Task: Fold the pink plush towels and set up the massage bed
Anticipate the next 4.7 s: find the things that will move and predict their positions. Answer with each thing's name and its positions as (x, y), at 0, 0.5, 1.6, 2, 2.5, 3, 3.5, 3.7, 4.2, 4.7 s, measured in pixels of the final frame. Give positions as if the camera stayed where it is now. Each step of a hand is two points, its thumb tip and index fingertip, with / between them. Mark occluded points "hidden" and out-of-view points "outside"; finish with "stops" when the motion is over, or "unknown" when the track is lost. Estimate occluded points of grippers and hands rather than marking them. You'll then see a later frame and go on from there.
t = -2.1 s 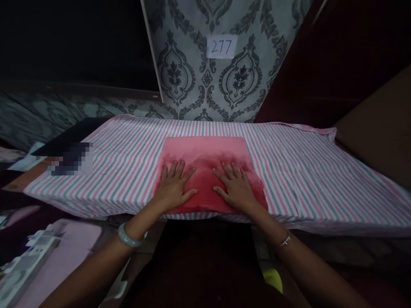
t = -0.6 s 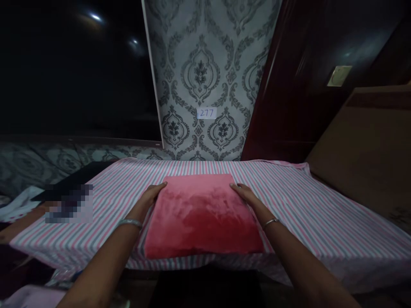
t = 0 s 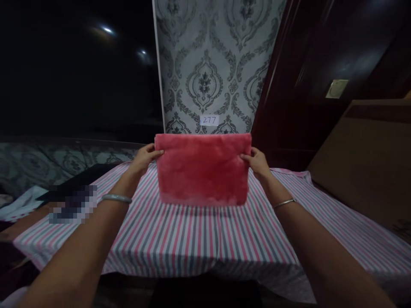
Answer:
folded pink plush towel: (203, 169) (202, 198) stops
left hand: (165, 153)/(163, 148) (160, 208)/(161, 200) (192, 214)/(188, 195) (187, 192)/(185, 185) (189, 192)/(190, 185) (190, 194)/(190, 184) (220, 232)/(223, 210) (216, 235)/(222, 213) (220, 230)/(224, 209) (235, 247)/(241, 223)
right hand: (238, 156)/(240, 151) (241, 207)/(240, 207) (205, 214)/(208, 199) (199, 210)/(199, 196) (185, 224)/(180, 210) (184, 227)/(180, 212) (207, 190)/(204, 183) (206, 194)/(202, 185) (209, 187)/(206, 178) (215, 186)/(212, 181)

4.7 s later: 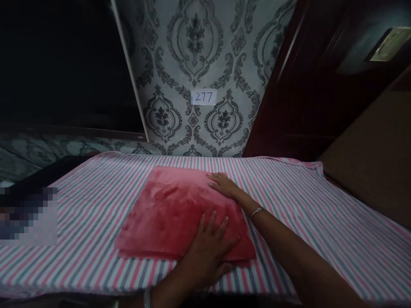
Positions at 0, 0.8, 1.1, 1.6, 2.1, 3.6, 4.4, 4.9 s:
folded pink plush towel: (188, 209) (188, 209) (188, 209) (188, 209) (188, 209) (196, 221) (192, 209) (192, 210)
left hand: (232, 270)/(239, 238) (197, 248)/(199, 219) (199, 249)/(199, 220) (174, 237)/(172, 210) (168, 240)/(166, 217) (218, 223)/(215, 217) (191, 209)/(189, 207) (183, 207)/(184, 201)
right hand: (208, 185)/(206, 176) (181, 190)/(180, 177) (182, 190)/(181, 177) (167, 185)/(168, 172) (156, 191)/(155, 179) (248, 238)/(244, 216) (229, 181)/(225, 181) (224, 179)/(224, 182)

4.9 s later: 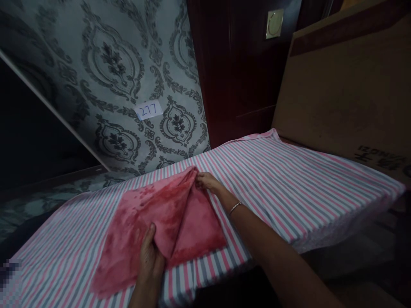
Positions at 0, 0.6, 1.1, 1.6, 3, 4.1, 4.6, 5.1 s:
left hand: (156, 223)/(157, 216) (162, 222)/(160, 222) (163, 222)/(161, 221) (164, 223)/(163, 221) (200, 248)/(203, 226) (120, 210)/(121, 216) (124, 209)/(129, 206) (127, 209)/(130, 205)
right hand: (193, 179)/(194, 182) (192, 177)/(192, 168) (201, 196)/(203, 196) (202, 205)/(199, 201) (189, 175)/(187, 164) (144, 210)/(144, 201) (132, 220)/(116, 224) (124, 223)/(111, 223)

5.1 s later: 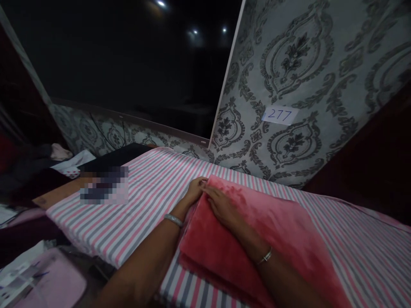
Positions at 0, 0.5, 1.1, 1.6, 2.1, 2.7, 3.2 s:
left hand: (207, 184)/(209, 182) (221, 194)/(221, 179) (222, 193)/(217, 179) (222, 243)/(224, 217) (220, 239)/(222, 220) (201, 218)/(197, 209) (210, 217)/(203, 219)
right hand: (211, 198)/(201, 189) (249, 201)/(249, 185) (280, 233)/(280, 215) (290, 279)/(285, 247) (309, 291)/(295, 257) (342, 291)/(320, 275) (323, 278)/(308, 268)

